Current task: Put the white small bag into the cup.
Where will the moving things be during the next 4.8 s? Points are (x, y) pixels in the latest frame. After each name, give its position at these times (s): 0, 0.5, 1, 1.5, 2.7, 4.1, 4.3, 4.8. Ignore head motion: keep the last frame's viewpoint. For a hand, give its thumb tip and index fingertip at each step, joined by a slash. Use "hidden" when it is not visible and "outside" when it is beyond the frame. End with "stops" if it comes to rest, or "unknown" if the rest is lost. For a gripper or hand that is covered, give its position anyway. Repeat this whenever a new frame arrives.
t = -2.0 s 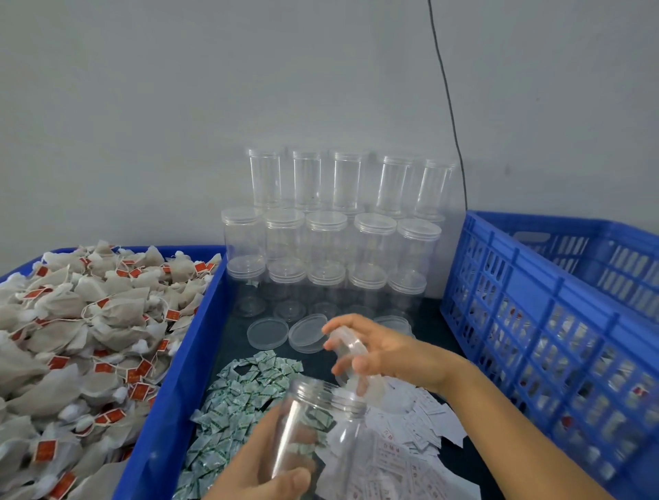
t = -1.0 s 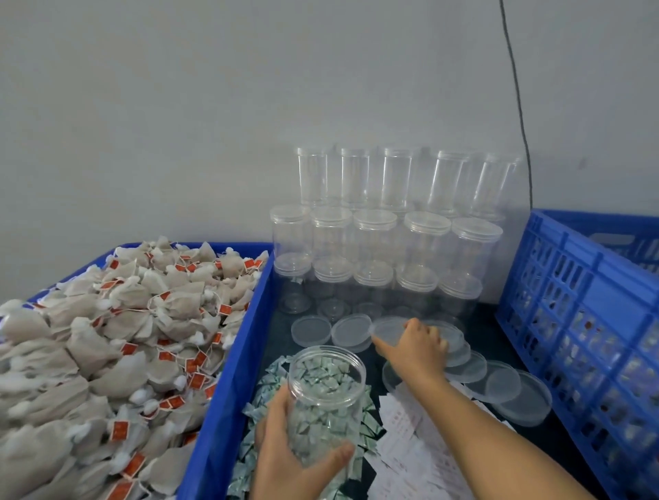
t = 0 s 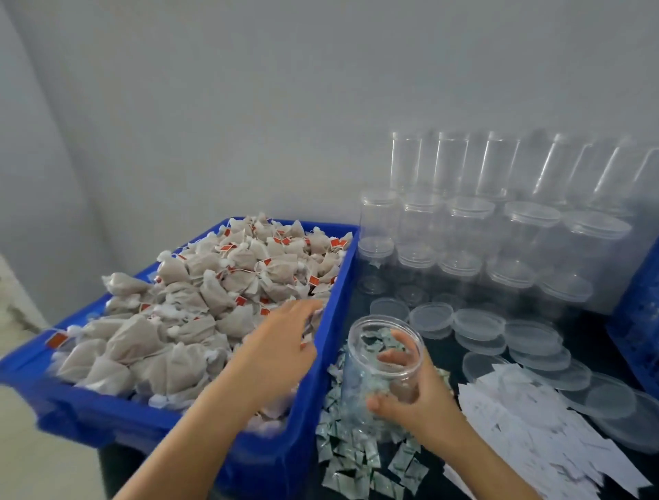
clear plastic cup: (379, 373) (356, 385) stops
white tea bag with orange tag: hidden hidden (287, 264) (306, 257) (364, 405) stops
white tea bag with orange tag: hidden hidden hidden hidden hidden (286, 314) (304, 290) (372, 330)
left hand: (312, 337)/(326, 294) (281, 290)/(289, 266) (297, 283)/(292, 283) (309, 259)/(300, 258) (339, 308)/(342, 295) (280, 306)/(278, 317) (295, 281)/(296, 286) (361, 318)/(366, 321)
right hand: (367, 412)/(386, 331) (327, 424)/(365, 345) (325, 420)/(365, 345) (327, 423)/(364, 349) (328, 417)/(367, 349) stops

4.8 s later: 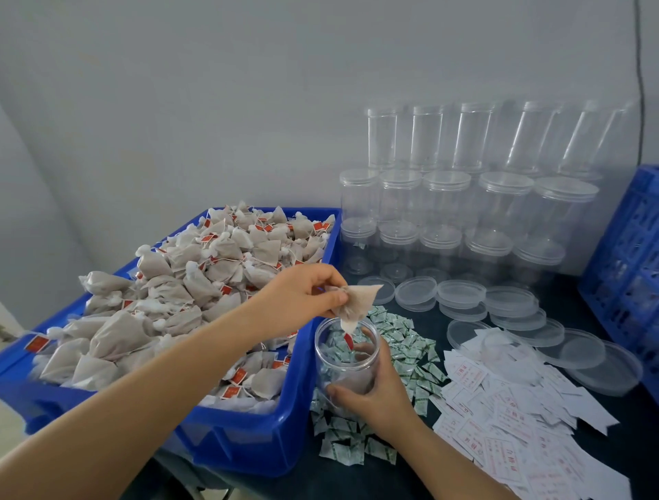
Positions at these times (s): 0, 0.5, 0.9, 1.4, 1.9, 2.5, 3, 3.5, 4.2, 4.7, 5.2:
white tea bag with orange tag: (356, 304) (346, 359) (345, 357) (346, 357) (346, 358) hidden hidden hidden hidden hidden hidden
white tea bag with orange tag: hidden hidden (274, 278) (274, 278) (310, 270) (358, 351) (351, 368) stops
white tea bag with orange tag: hidden hidden hidden hidden hidden hidden hidden hidden (231, 270) (243, 265) (302, 257)
left hand: (345, 294)/(350, 296) (313, 297)/(311, 298) (258, 289)/(268, 264) (261, 280)/(262, 273) (306, 275)/(304, 276) (351, 339)/(356, 339) (358, 338)/(360, 326) (277, 281)/(279, 272) (223, 276)/(221, 268) (251, 268)/(233, 270) (304, 259)/(293, 267)

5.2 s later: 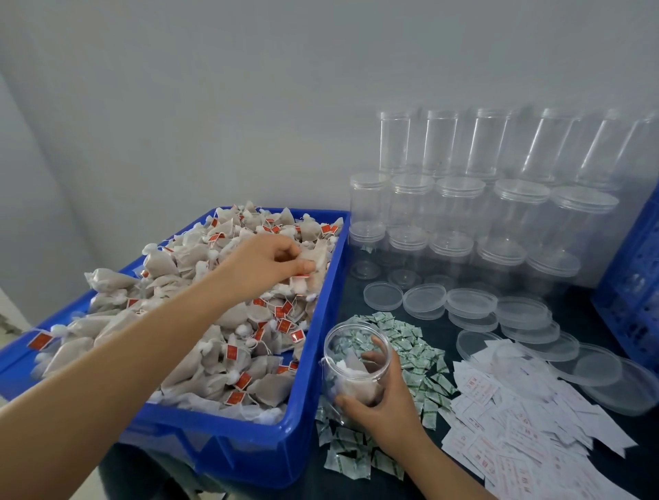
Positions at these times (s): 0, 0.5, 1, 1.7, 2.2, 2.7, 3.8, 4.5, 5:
clear plastic cup: (355, 369) (357, 377) (357, 381) (355, 369) (356, 367) (356, 367) (355, 370) (365, 359) (429, 340)
white tea bag with orange tag: (313, 262) (366, 347) (363, 378) (361, 369) (363, 368) (362, 367) (364, 371) hidden hidden
white tea bag with orange tag: hidden hidden hidden hidden (278, 250) (277, 253) (353, 307) (371, 354) (433, 333)
left hand: (315, 264)/(304, 271) (369, 341)/(355, 337) (369, 364)/(364, 374) (281, 265)/(289, 249) (273, 278)/(277, 256) (269, 275)/(270, 263) (341, 289)/(362, 289) (363, 341)/(376, 350) (387, 305)/(396, 288)
right hand: (330, 403)/(367, 338) (331, 397)/(363, 334) (330, 398)/(366, 332) (327, 401)/(366, 334) (327, 402)/(365, 330) (326, 402)/(365, 333) (331, 401)/(369, 332) (340, 389)/(361, 326) (411, 375)/(434, 311)

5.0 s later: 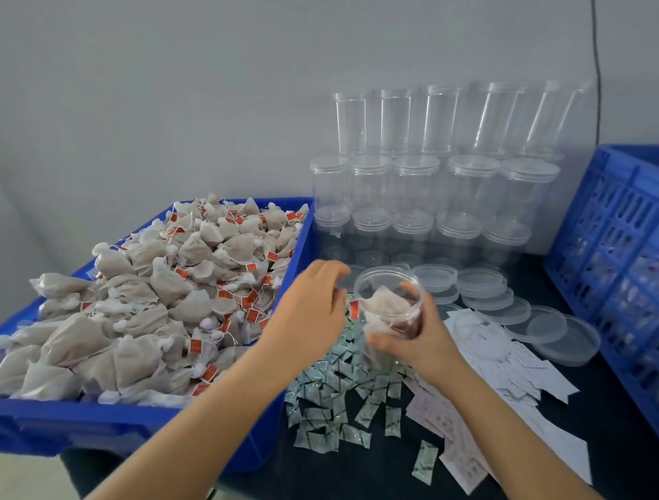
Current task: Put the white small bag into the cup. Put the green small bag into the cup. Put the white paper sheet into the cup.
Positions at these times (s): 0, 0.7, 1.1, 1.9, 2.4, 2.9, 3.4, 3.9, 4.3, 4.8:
clear plastic cup: (386, 314) (480, 375) (485, 386) (464, 386) (516, 392) (599, 419) (605, 425) (595, 421) (585, 411) (576, 404)
white tea bag with orange tag: (389, 307) (482, 371) (486, 382) (464, 380) (521, 384) (609, 417) (614, 422) (604, 416) (592, 407) (581, 397)
small green sachet: (425, 462) (425, 462) (419, 433) (456, 360) (509, 360) (594, 388) (602, 395) (590, 389) (578, 381) (570, 373)
left hand: (342, 285)/(351, 267) (438, 459)/(413, 436) (415, 431)/(412, 430) (462, 330)/(461, 338) (501, 362)/(487, 372) (561, 355)/(539, 342) (500, 421)/(482, 389) (480, 428)/(478, 396) (478, 377)/(469, 372) (486, 331)/(469, 331)
right hand: (369, 349)/(390, 286) (458, 428)/(484, 338) (464, 441)/(490, 352) (441, 438)/(465, 343) (484, 426)/(521, 349) (553, 456)/(609, 380) (570, 466)/(617, 386) (564, 460)/(606, 384) (553, 444)/(595, 374) (541, 437)/(588, 366)

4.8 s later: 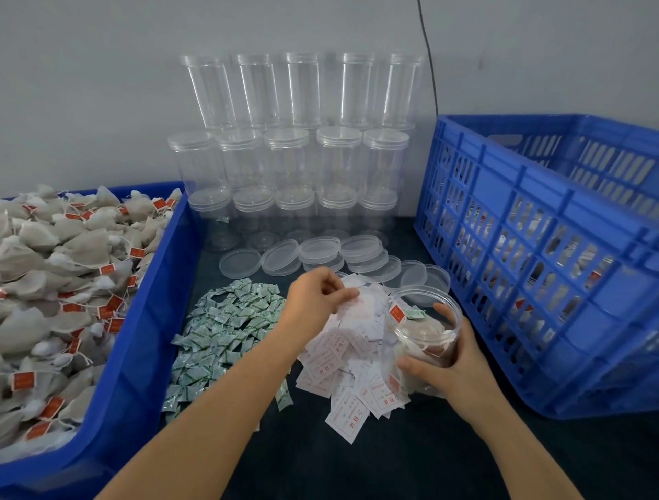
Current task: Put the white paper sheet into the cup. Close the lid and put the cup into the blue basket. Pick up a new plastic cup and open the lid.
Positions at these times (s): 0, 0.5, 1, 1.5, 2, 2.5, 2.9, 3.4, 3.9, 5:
clear plastic cup: (422, 338) (410, 339) (402, 336) (394, 322) (398, 306) (547, 79) (604, 121) (573, 170) (550, 208) hidden
white printed paper slip: (348, 306) (418, 295) (399, 321) (396, 307) (403, 292) hidden hidden hidden hidden hidden
left hand: (358, 292)/(344, 294) (412, 275)/(416, 280) (402, 294)/(395, 284) (402, 393)/(385, 305) (419, 355)/(394, 294) (454, 254)/(413, 197) (442, 234)/(434, 212) (432, 222)/(431, 200) (433, 227)/(433, 206) (287, 244)/(283, 227)
right hand: (399, 374)/(429, 304) (387, 375)/(411, 304) (378, 383)/(400, 307) (366, 364)/(398, 291) (379, 319)/(387, 218) (543, 30)/(550, 16) (585, 120)/(611, 85) (570, 174)/(590, 134) (577, 206)/(560, 195) (298, 75)/(317, 47)

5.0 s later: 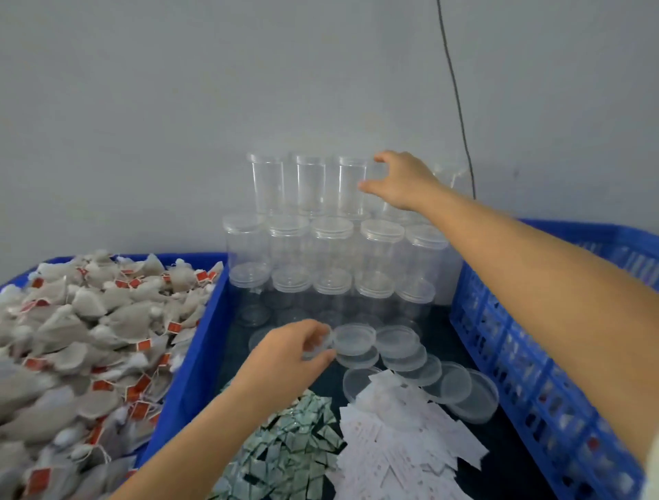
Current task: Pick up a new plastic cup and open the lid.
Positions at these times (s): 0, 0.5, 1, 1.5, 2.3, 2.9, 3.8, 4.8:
clear plastic cup with lid: (333, 252) (332, 255) (332, 257) (340, 372) (322, 391) (329, 444) outside (341, 484)
left hand: (334, 346)/(330, 325) (302, 347)/(298, 326) (307, 342)/(298, 307) (356, 427)/(319, 330) (303, 469)/(303, 373) outside/(316, 385) outside/(354, 489) (329, 494)/(367, 475)
right hand: (356, 184)/(374, 159) (310, 238)/(336, 218) (311, 236)/(338, 205) (334, 325)/(338, 348) (334, 358)/(327, 368) (342, 407)/(341, 345) outside/(327, 450) (392, 470)/(311, 402)

